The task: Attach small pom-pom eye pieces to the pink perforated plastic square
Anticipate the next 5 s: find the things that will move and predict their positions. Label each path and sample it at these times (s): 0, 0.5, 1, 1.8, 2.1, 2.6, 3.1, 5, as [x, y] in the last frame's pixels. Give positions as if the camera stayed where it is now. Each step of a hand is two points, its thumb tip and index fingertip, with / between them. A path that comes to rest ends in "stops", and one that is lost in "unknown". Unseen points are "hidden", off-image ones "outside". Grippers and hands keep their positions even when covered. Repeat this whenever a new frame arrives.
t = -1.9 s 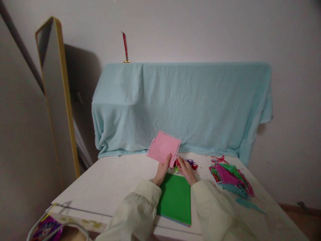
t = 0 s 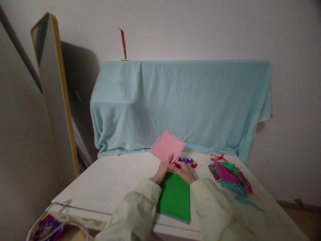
left hand: [172, 155]/[169, 150] [172, 155]/[170, 150] [171, 155]/[173, 154] [173, 155]/[172, 152] [173, 156]/[173, 154] [172, 156]/[173, 154] [173, 157]/[175, 166] [171, 156]/[174, 164]

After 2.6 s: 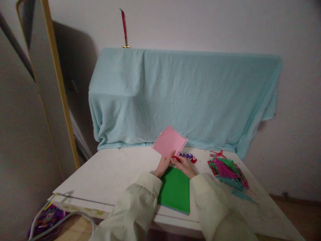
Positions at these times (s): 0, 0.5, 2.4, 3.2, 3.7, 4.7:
red craft punch with eye-like top: [177, 159] [177, 160] [177, 157] [179, 160] [183, 160] [182, 161]
left hand: [174, 152]/[174, 149] [174, 153]/[176, 161] [173, 151]/[174, 159] [172, 150]/[174, 155] [172, 151]/[174, 157] [174, 151]/[175, 159]
right hand: [173, 159]/[172, 161] [173, 159]/[174, 164] [175, 158]/[175, 158] [176, 155]/[176, 158] [181, 156]/[179, 155] [177, 157]/[176, 157]

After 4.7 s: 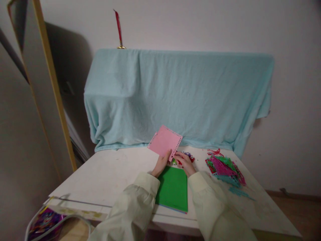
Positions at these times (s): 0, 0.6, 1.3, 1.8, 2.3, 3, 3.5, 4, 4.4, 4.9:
pink perforated square sheet: [165, 142] [166, 143] [166, 143] [166, 147] [158, 144] [160, 145] stops
red craft punch with eye-like top: [179, 161] [179, 161] [179, 158] [184, 155] [190, 152] [186, 157] [183, 159] stops
right hand: [175, 156]/[174, 156] [175, 156]/[175, 156] [173, 158]/[174, 159] [179, 153]/[179, 154] [186, 152]/[189, 149] [183, 156]/[185, 157] [179, 158]/[180, 158] [180, 162]/[178, 157] [180, 158]/[180, 155] [180, 157]/[181, 155]

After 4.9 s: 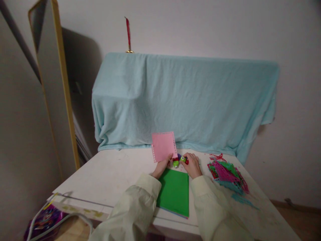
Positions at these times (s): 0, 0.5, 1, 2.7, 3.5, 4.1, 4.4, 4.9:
pink perforated square sheet: [164, 147] [156, 145] [146, 146] [175, 149] [162, 145] [165, 146] stops
left hand: [173, 154]/[171, 163] [164, 150]/[166, 156] [157, 149]/[160, 154] [178, 161]/[180, 166] [171, 153]/[172, 162] [172, 155]/[173, 161] unknown
right hand: [182, 160]/[183, 159] [182, 162]/[182, 159] [202, 157]/[198, 152] unknown

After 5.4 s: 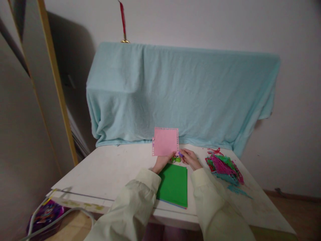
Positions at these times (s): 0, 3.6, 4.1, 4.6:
left hand: [175, 152]/[172, 154] [174, 151]/[169, 146] unknown
right hand: [181, 151]/[179, 155] [176, 156]/[175, 154] [175, 155]/[176, 155] [177, 152]/[177, 155]

